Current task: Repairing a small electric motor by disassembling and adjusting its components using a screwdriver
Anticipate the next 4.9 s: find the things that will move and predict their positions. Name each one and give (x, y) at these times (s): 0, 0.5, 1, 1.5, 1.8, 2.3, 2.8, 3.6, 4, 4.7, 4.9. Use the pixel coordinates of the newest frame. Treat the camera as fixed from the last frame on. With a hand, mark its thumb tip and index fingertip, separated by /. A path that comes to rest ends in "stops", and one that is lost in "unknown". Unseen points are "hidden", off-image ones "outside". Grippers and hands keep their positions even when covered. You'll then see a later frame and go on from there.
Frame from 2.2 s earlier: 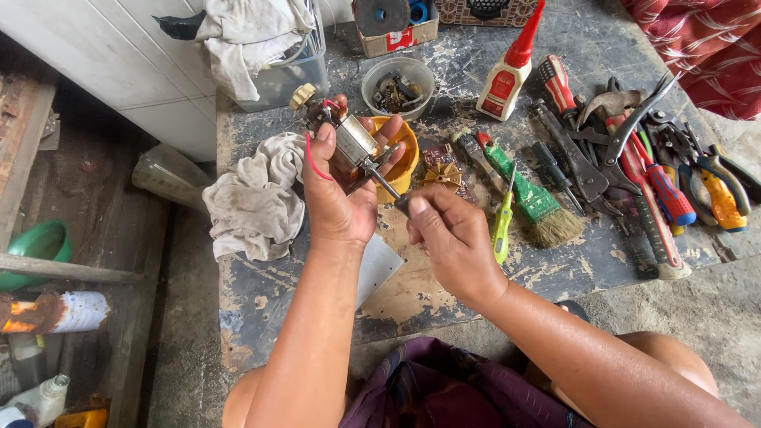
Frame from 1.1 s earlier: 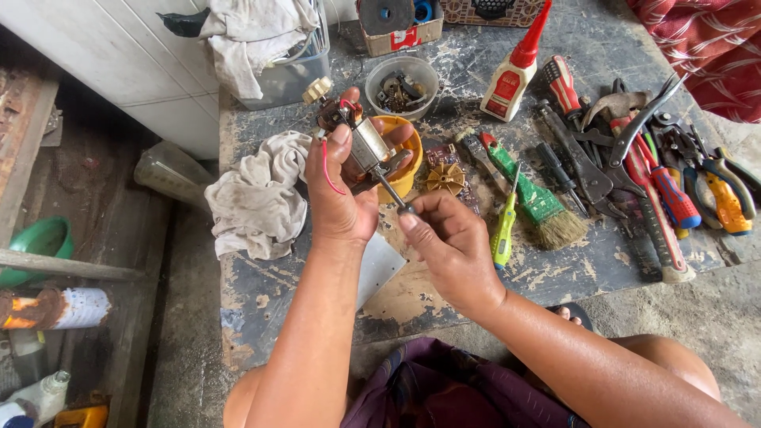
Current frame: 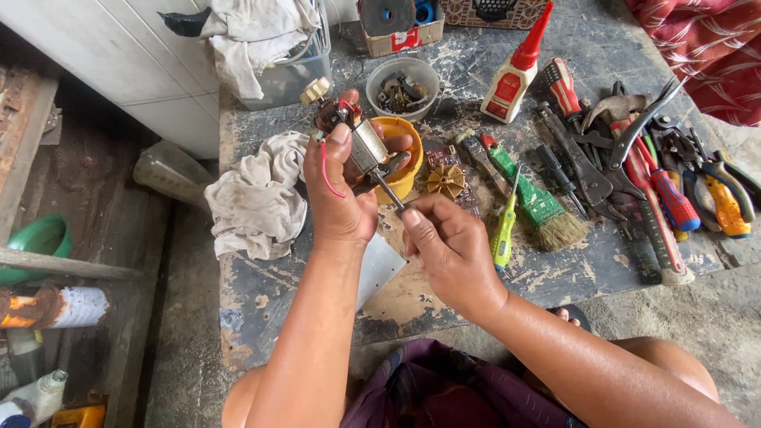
left hand: (349, 130)/(354, 93) (354, 131)/(356, 94) (353, 135)/(356, 96) (351, 137)/(356, 93) (353, 136)/(357, 92) (357, 135)/(363, 94) (350, 134)/(357, 103) (355, 138)/(359, 101) (343, 134)/(352, 109) stops
right hand: (409, 211)/(401, 219) (406, 214)/(407, 211) (401, 216)/(405, 210) (406, 214)/(396, 216) (406, 220)/(393, 223) (417, 211)/(400, 225) (407, 212)/(404, 213) (424, 198)/(403, 212) (393, 211)/(390, 203) (400, 209)/(400, 198) (404, 209)/(405, 195)

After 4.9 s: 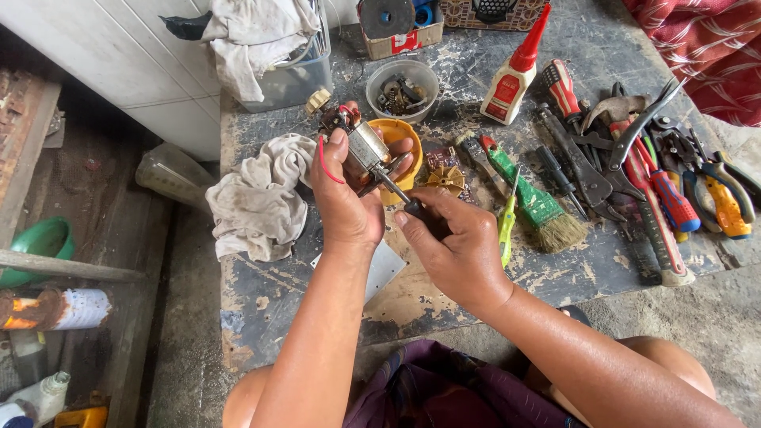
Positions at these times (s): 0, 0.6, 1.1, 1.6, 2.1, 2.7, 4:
right hand: (403, 211)/(404, 196) (403, 205)/(406, 192) (403, 208)/(406, 194) (403, 204)/(398, 196) (404, 207)/(392, 210) (407, 205)/(403, 198) (412, 200)/(401, 201)

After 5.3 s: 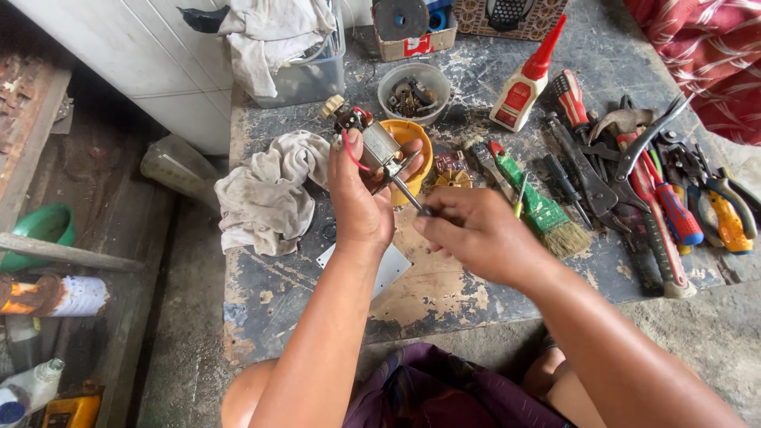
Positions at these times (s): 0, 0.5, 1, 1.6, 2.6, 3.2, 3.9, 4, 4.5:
small electric motor with red wire: (377, 144) (402, 154) (406, 166) (408, 177) (440, 186) (438, 183) (470, 174) (476, 178) (465, 197)
black-handled screwdriver: (423, 213) (602, 246) (547, 182) (520, 203) (499, 148) (492, 150) (522, 145) (530, 145) (512, 167)
left hand: (358, 132)/(370, 128) (385, 141)/(398, 142) (389, 151)/(401, 144) (369, 143)/(411, 143) (472, 217)/(447, 144) (457, 210)/(438, 150) (454, 198)/(405, 123) (464, 206)/(441, 133) (477, 230)/(458, 177)
right hand: (422, 223)/(414, 225) (565, 248)/(647, 228) (500, 170)/(517, 154) (489, 195)/(511, 176) (461, 162)/(466, 156) (460, 162)/(464, 155) (487, 153)/(502, 126) (494, 153)/(508, 126) (477, 177)/(476, 153)

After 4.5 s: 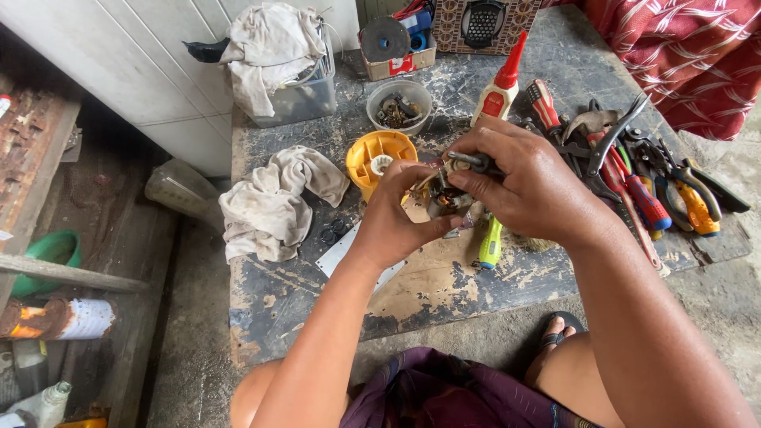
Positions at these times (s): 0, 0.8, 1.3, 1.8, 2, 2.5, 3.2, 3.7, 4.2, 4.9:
small electric motor with red wire: (446, 193) (370, 150) (361, 144) (368, 151) (355, 152) (355, 146) (358, 142) (363, 145) (355, 164) (350, 156)
black-handled screwdriver: (483, 163) (489, 155) (436, 166) (422, 169) (424, 164) (484, 132) (463, 177) (473, 214) (439, 190) (465, 217)
left hand: (460, 223)/(440, 177) (359, 149)/(381, 153) (346, 150)/(366, 136) (340, 158)/(370, 142) (339, 169)/(372, 152) (360, 170)/(362, 133) (370, 146)/(358, 144) (381, 150)/(358, 137) (338, 139)/(352, 151) (348, 140)/(343, 153)
right hand: (453, 174)/(452, 153) (459, 170)/(463, 146) (430, 188)/(426, 143) (420, 187)/(431, 179) (426, 179)/(420, 173) (485, 154)/(491, 127) (457, 188)/(460, 167) (464, 232)/(466, 188) (439, 202)/(441, 182) (457, 217)/(458, 197)

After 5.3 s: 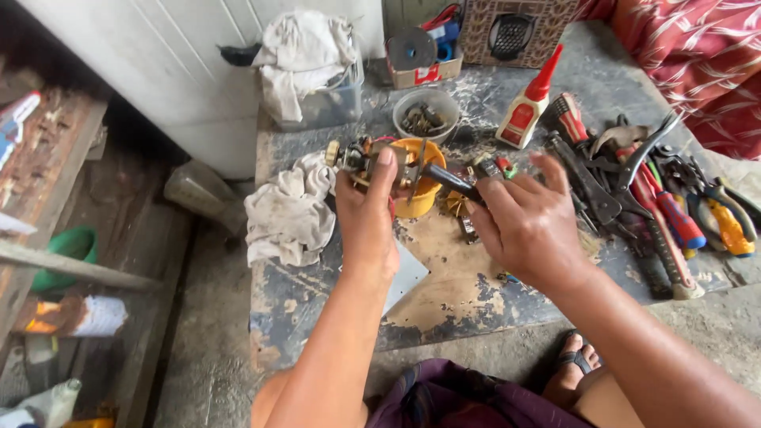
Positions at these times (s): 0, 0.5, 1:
left hand: (392, 145)/(375, 153) (368, 161)/(377, 159) (382, 178)/(383, 158)
right hand: (473, 202)/(481, 190) (463, 204)/(472, 191) (470, 204)/(469, 178)

